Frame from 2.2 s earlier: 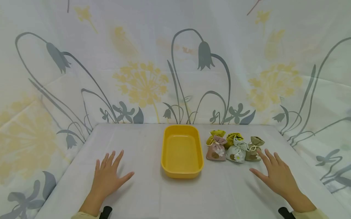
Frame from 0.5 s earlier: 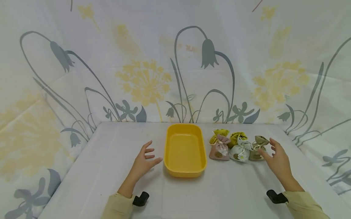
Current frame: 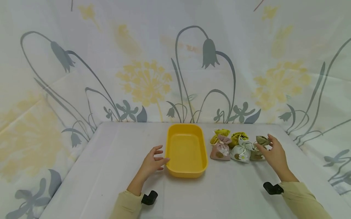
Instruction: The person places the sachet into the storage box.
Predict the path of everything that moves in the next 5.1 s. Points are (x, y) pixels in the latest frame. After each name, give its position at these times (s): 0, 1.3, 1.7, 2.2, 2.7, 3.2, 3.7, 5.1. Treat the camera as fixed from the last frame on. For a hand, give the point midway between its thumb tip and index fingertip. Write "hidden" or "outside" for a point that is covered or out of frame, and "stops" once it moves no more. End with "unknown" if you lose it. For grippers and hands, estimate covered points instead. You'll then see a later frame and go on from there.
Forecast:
olive-brown fabric sachet: (259, 149) (264, 155) (263, 158) (255, 158) (236, 153) (221, 150) (208, 146) (184, 135)
right hand: (263, 138) (271, 145) (270, 149) (263, 148) (245, 144) (229, 139) (214, 135) (186, 126)

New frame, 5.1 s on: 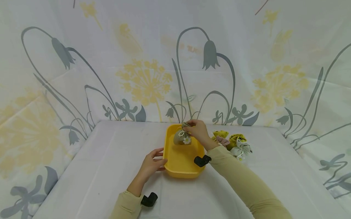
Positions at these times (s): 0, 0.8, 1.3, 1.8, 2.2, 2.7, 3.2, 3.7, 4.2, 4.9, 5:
olive-brown fabric sachet: (183, 136) (176, 133) stops
right hand: (185, 126) (179, 125) (182, 125) (185, 131) (190, 139) (203, 147) (220, 151) (236, 154) (249, 153) (248, 147) (246, 146)

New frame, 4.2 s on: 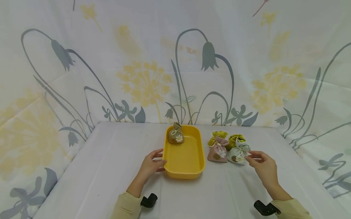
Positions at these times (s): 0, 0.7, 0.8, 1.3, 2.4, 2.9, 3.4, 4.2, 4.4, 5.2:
pale blue fabric sachet: (238, 155) (238, 155) (237, 154) (237, 154) (233, 156) (219, 151) (206, 146) (184, 142) (180, 142) (176, 143)
right hand: (248, 153) (247, 147) (245, 147) (245, 146) (242, 146) (229, 142) (214, 136) (190, 133) (186, 134) (179, 134)

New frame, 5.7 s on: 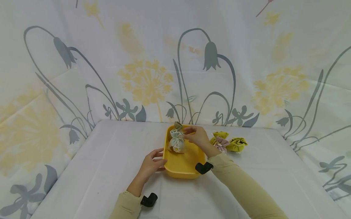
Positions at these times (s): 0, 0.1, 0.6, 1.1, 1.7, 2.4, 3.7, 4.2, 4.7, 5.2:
yellow-green fabric sachet: (237, 145) (237, 145) (237, 145) (237, 145) (237, 145) (237, 145) (235, 145) (235, 145) (237, 149) (240, 154)
right hand: (184, 133) (186, 134) (193, 141) (207, 149) (225, 155) (243, 152) (239, 139) (240, 139) (244, 141) (248, 145)

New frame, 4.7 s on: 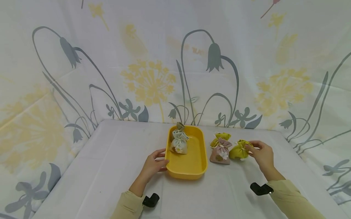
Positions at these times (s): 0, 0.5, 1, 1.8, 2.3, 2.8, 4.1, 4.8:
yellow-green fabric sachet: (240, 150) (242, 155) (241, 159) (228, 160) (214, 156) (198, 153) (178, 151) (176, 152)
right hand: (247, 142) (250, 146) (249, 150) (238, 150) (223, 146) (207, 144) (181, 142) (182, 145)

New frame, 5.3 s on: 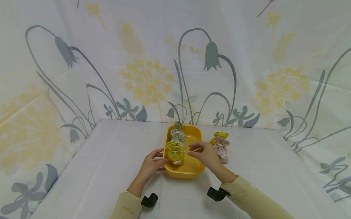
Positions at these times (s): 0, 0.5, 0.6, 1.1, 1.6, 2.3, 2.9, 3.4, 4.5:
pink fabric sachet: (222, 151) (222, 151) (222, 151) (222, 151) (222, 151) (215, 152) (216, 154) (213, 152) (200, 136)
right hand: (190, 149) (205, 152) (208, 152) (223, 150) (228, 146) (225, 141) (223, 144) (224, 142) (212, 126)

